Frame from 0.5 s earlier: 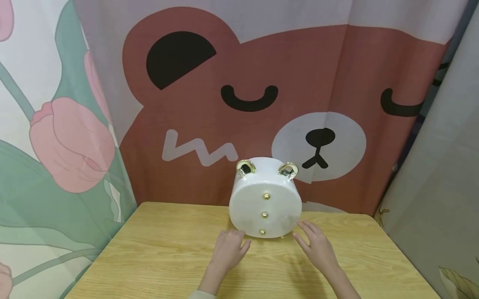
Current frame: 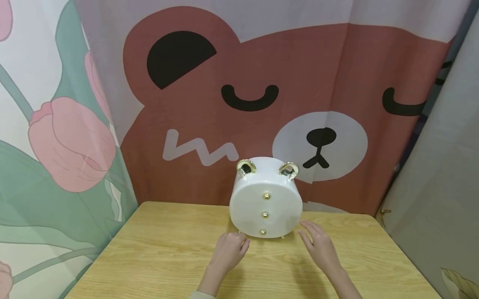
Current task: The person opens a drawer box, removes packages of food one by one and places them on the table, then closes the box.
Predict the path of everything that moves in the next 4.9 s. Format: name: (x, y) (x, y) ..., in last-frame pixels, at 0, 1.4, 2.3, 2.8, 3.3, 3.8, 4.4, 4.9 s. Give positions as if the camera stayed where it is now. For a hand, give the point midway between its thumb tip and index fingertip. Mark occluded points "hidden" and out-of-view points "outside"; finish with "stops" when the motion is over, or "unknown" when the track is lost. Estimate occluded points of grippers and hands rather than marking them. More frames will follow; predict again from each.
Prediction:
left hand: (247, 245) (247, 251) (246, 254) (249, 255) (249, 255) (250, 253) (253, 245) (258, 233)
right hand: (303, 229) (299, 197) (288, 182) (286, 181) stops

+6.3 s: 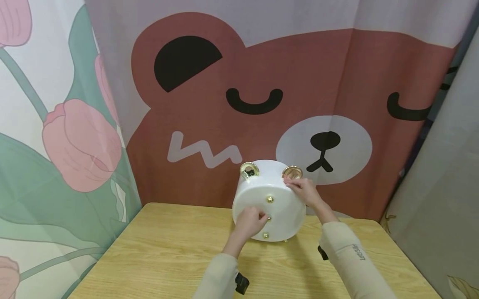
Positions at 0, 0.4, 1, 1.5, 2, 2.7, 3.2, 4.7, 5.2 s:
left hand: (267, 221) (271, 214) (273, 209) (274, 207) (275, 203) (276, 202) (277, 201) (277, 207) (277, 210)

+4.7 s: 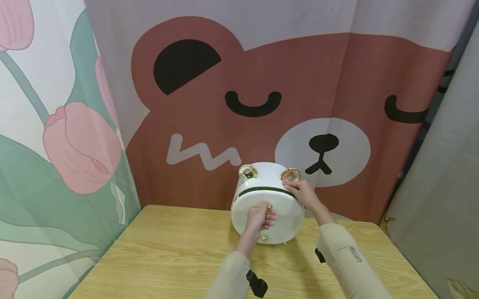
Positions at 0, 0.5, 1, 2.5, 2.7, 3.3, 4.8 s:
white top drawer with gold knob: (269, 206) (269, 209) (270, 212) (271, 218) (272, 220) (271, 222) (272, 228)
left hand: (275, 209) (275, 212) (276, 214) (278, 222) (278, 224) (278, 226) (279, 233)

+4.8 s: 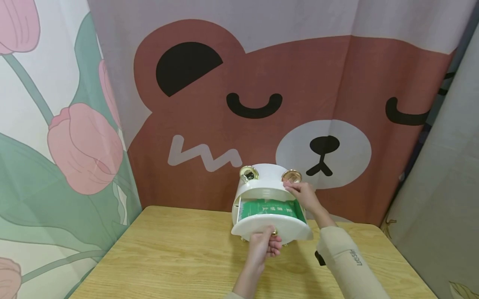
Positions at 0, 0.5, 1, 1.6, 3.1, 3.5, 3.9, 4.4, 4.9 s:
left hand: (280, 234) (280, 234) (280, 236) (275, 236) (259, 218) (257, 211) (257, 203) (256, 200) (259, 198)

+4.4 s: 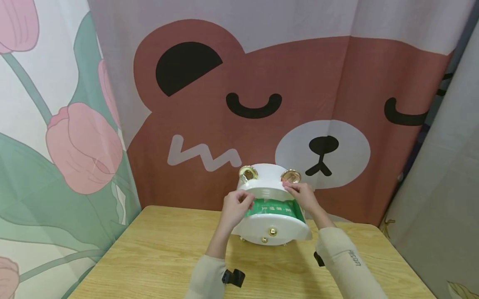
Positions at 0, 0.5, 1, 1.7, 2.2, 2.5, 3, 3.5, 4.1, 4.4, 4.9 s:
left hand: (255, 199) (259, 198) (264, 199) (265, 202) (267, 206) (269, 208) (270, 204) (270, 202) (271, 200) (268, 203) (268, 204)

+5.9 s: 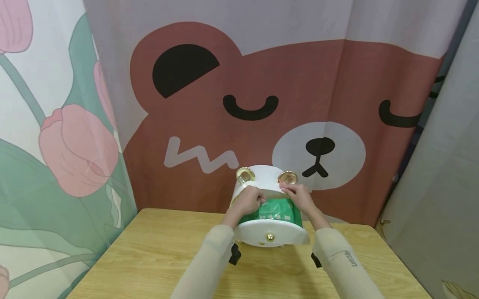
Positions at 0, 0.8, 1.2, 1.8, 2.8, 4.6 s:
right hand: (284, 188) (283, 188) (288, 190) (291, 194) (291, 195) unknown

